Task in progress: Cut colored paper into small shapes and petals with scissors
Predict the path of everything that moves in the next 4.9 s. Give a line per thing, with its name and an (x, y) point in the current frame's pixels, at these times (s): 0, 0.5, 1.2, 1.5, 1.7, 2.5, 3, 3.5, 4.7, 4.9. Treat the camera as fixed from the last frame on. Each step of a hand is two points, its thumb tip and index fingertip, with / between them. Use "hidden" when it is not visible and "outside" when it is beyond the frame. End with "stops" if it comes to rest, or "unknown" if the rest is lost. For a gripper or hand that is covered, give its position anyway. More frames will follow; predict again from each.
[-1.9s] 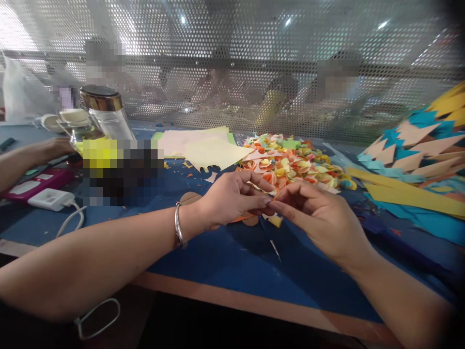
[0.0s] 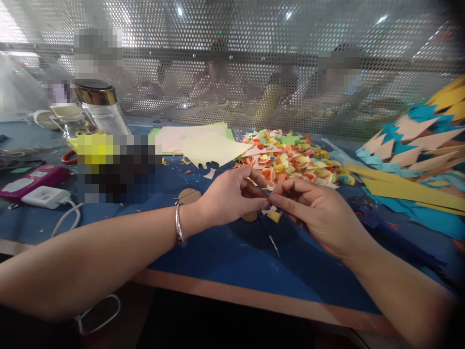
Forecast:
thin blue-handled brush: (267, 233) (267, 233) (267, 233) (267, 233) (267, 233) (267, 233) (267, 233) (264, 216) (258, 188) (263, 188)
wooden toothpick: (256, 186) (255, 182) (258, 182) (257, 189) (254, 187) (246, 183) (241, 181) hidden hidden hidden
small orange paper petal: (267, 194) (267, 194) (269, 192) (268, 195) (268, 194) (248, 175) (248, 174) (247, 173) hidden hidden
left hand: (275, 207)/(264, 190) (270, 208)/(265, 190) (270, 207)/(267, 190) (272, 208)/(267, 199) (269, 201)/(263, 198) (254, 180)/(249, 173) (254, 194)/(250, 184) (253, 180)/(249, 174) (252, 190)/(251, 184) (253, 192)/(251, 185)
right hand: (269, 196)/(272, 200) (269, 197)/(274, 201) (270, 197)/(275, 202) (269, 196)/(276, 202) (270, 196)/(275, 201) (271, 192)/(277, 198) (258, 214)/(267, 220) (264, 216)/(269, 219) (269, 201)/(273, 202) (273, 195)/(273, 199)

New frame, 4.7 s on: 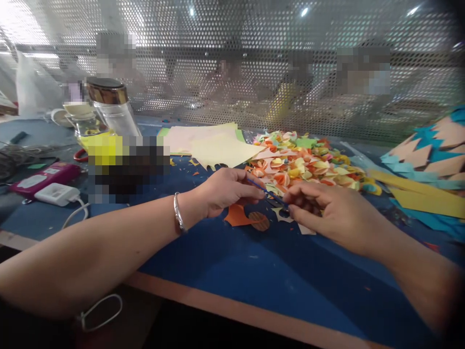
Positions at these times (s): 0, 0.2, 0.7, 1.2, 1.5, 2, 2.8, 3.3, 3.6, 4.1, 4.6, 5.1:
thin blue-handled brush: (276, 197) (281, 197) (288, 194) (291, 199) (293, 199) (289, 202) (288, 202) (285, 203) (285, 204) (285, 204) (288, 202) (291, 199)
small orange paper petal: hidden hidden (264, 200) (263, 201) (264, 202) (261, 201) (261, 201) (261, 202) (260, 203) (261, 193) (260, 194) (258, 191)
left hand: (265, 196)/(263, 190) (266, 199)/(264, 190) (271, 195)/(267, 192) (277, 187)/(264, 199) (280, 197)/(265, 200) (268, 200)/(264, 194) (263, 195)/(263, 188) (263, 201)/(263, 189) (262, 204)/(260, 188) (260, 205)/(260, 189) (259, 203)/(259, 181) (257, 198)/(254, 181)
right hand: (284, 209)/(288, 210) (288, 203)/(288, 207) (292, 199)/(296, 211) (289, 203)/(292, 212) (289, 205)/(292, 213) (286, 204)/(289, 213) (286, 204)/(292, 213) (283, 210)/(290, 216) (282, 212)/(288, 218) (283, 211)/(288, 218) (287, 204)/(290, 211) (288, 203)/(291, 210)

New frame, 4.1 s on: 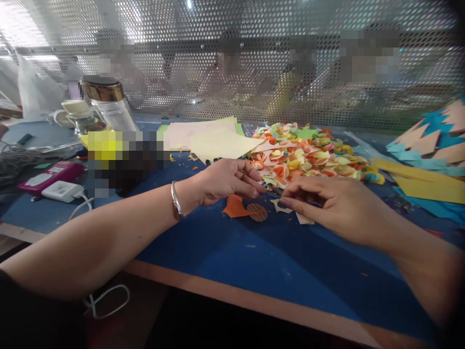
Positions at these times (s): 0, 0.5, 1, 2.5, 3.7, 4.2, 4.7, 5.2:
thin blue-handled brush: (279, 192) (281, 190) (284, 188) (362, 140) (366, 162) stops
small orange paper petal: (259, 185) (258, 185) (256, 183) (261, 174) stops
left hand: (258, 197)/(257, 181) (256, 195)/(257, 173) (255, 190)/(252, 174) (260, 176)/(256, 173) stops
right hand: (280, 201)/(286, 208) (284, 195)/(289, 202) (286, 193)/(289, 201) (319, 163)/(322, 166) (312, 173)/(310, 174) stops

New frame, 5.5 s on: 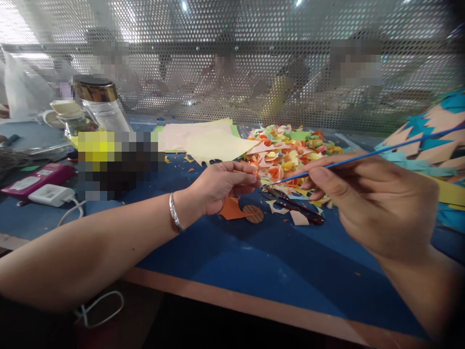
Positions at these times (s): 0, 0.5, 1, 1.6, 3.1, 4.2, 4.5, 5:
thin blue-handled brush: (360, 158) (292, 174) (288, 172) (326, 173) (313, 197) (294, 203) (268, 228) (268, 228)
wooden toothpick: hidden hidden hidden hidden (260, 177) (249, 182) hidden hidden
small orange paper petal: (257, 174) (255, 175) (254, 173) (254, 172) (273, 175) hidden hidden hidden
left hand: (256, 178)/(253, 173) (256, 175)/(251, 173) (253, 173)/(250, 172) (253, 171)/(250, 170) (277, 187)/(268, 181) (251, 190)/(254, 183) (249, 186)/(251, 185) (236, 213)/(245, 198)
right hand: (310, 171)/(307, 173) (284, 183)/(288, 188) (282, 186)/(278, 160) (297, 178)/(290, 181) (283, 186)/(278, 188) (277, 202)/(268, 201) (277, 202)/(264, 200) (284, 200)/(281, 202)

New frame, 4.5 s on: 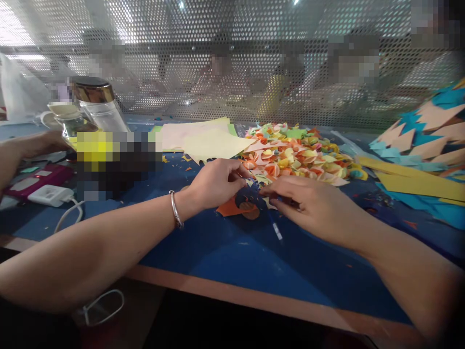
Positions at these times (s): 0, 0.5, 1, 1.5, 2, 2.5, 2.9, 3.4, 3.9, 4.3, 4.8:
wooden toothpick: hidden hidden hidden (258, 181) (257, 179) (254, 184) (273, 173) hidden hidden hidden hidden
yellow and pink paper flower: hidden hidden hidden (274, 200) (274, 189) (273, 186) (275, 184) (275, 188) (272, 185) (269, 189) (266, 187)
left hand: (245, 184)/(248, 183) (232, 210)/(242, 195) (247, 199)/(256, 187) (284, 212)/(267, 179) (277, 194)/(267, 181) (274, 195)/(265, 181) (273, 191)/(266, 179) (274, 189)/(266, 184) (271, 186)/(262, 184) (261, 195)/(260, 187) (263, 189)/(258, 183)
right hand: (272, 199)/(261, 197) (280, 197)/(277, 199) (279, 204)/(275, 206) (270, 190)/(265, 187) (280, 178)/(277, 175) (277, 180)/(277, 181) (279, 178)/(279, 182) (283, 183)/(275, 179) (277, 185)/(269, 180) (273, 187)/(271, 190) (271, 187)/(272, 193)

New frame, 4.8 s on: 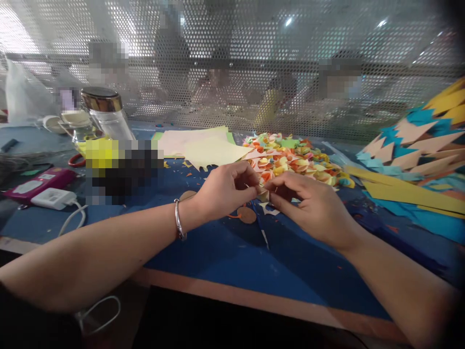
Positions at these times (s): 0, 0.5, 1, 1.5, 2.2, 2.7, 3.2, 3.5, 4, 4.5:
yellow and pink paper flower: (263, 193) (261, 195) (258, 206) (255, 217) (264, 201) (263, 200) (266, 197) (267, 195) (264, 196) (263, 199)
left hand: (260, 195)/(256, 189) (263, 191)/(260, 179) (258, 200)/(259, 188) (259, 211)/(261, 195) (267, 199)/(260, 187) (268, 198)/(258, 186) (267, 184)/(253, 188) (272, 196)/(257, 189) (270, 195)/(256, 189) (267, 195)/(255, 189)
right hand: (268, 193)/(269, 199) (268, 197)/(266, 201) (264, 205)/(257, 197) (261, 215)/(254, 216) (266, 206)/(260, 201) (263, 206)/(261, 200) (266, 200)/(267, 201) stops

